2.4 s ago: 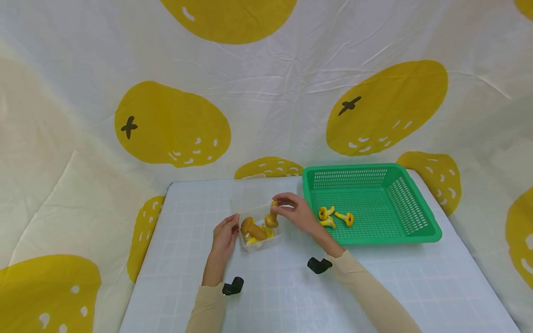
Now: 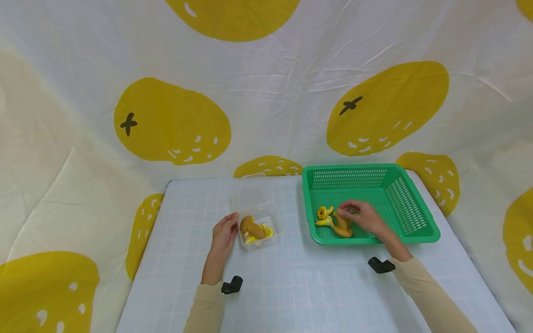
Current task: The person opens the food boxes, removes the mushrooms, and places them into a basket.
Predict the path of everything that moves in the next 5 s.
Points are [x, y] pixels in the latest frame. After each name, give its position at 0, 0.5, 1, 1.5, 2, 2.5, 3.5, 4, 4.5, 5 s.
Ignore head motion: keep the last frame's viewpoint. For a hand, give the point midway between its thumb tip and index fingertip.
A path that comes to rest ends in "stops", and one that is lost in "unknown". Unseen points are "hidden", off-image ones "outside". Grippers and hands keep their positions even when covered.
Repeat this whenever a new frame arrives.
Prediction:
brown mushroom with dark-tipped cap: [252, 228] [252, 228] [252, 228] [252, 228] [252, 228] [252, 228] [250, 227] [261, 218] [280, 211] [305, 203]
right hand: [340, 213] [335, 212] [320, 205] [295, 202] [274, 209] [258, 220] [249, 229] [262, 219] [282, 211] [308, 203]

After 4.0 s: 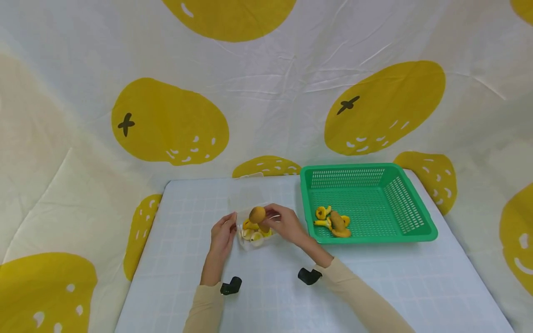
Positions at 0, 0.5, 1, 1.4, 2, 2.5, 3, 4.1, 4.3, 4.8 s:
brown mushroom with dark-tipped cap: [259, 218] [278, 210] [303, 203] [316, 200] [340, 201] [353, 204] [352, 213] stops
right hand: [260, 218] [280, 211] [306, 203] [321, 200] [346, 201] [358, 202] [356, 210] [325, 202] [315, 201] [287, 204]

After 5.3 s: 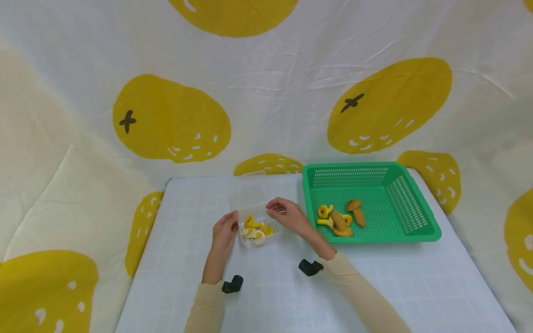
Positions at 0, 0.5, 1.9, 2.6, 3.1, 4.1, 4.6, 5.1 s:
small yellow chanterelle mushroom: [266, 229] [266, 229] [269, 221] [291, 201] [309, 190] [321, 190] [318, 196] [316, 195]
right hand: [266, 211] [256, 224] [264, 209] [291, 189] [312, 178] [323, 181] [318, 187] [317, 184]

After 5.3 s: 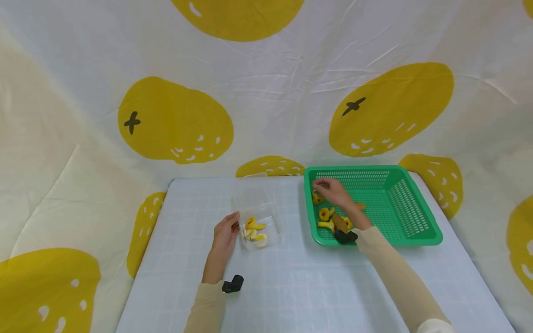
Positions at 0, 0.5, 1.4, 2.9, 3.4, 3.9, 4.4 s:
pale yellow chanterelle mushroom: [259, 239] [259, 239] [259, 239] [266, 228] [280, 216] [299, 204] [318, 194]
right hand: [314, 186] [298, 188] [258, 220] [260, 220] [277, 208] [300, 194] [321, 185]

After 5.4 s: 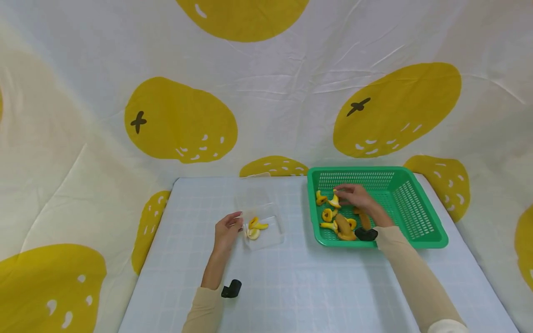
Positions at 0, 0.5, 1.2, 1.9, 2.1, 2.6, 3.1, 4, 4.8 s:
orange-capped yellow chanterelle mushroom: [257, 225] [257, 225] [257, 225] [257, 225] [257, 225] [257, 225] [257, 225] [254, 226] [276, 211]
right hand: [336, 192] [333, 192] [320, 189] [294, 194] [285, 199] [265, 212] [255, 223] [252, 229] [273, 212]

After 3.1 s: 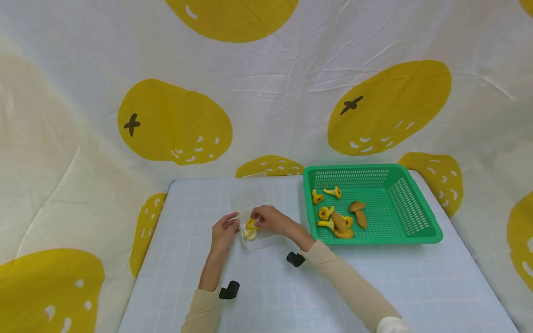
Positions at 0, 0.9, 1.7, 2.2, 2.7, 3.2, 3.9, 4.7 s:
orange-capped yellow chanterelle mushroom: [252, 224] [251, 226] [272, 211] [291, 198] [314, 190] [332, 194] [331, 202] hidden
right hand: [252, 223] [249, 229] [269, 211] [290, 198] [315, 189] [333, 192] [333, 197] [311, 197]

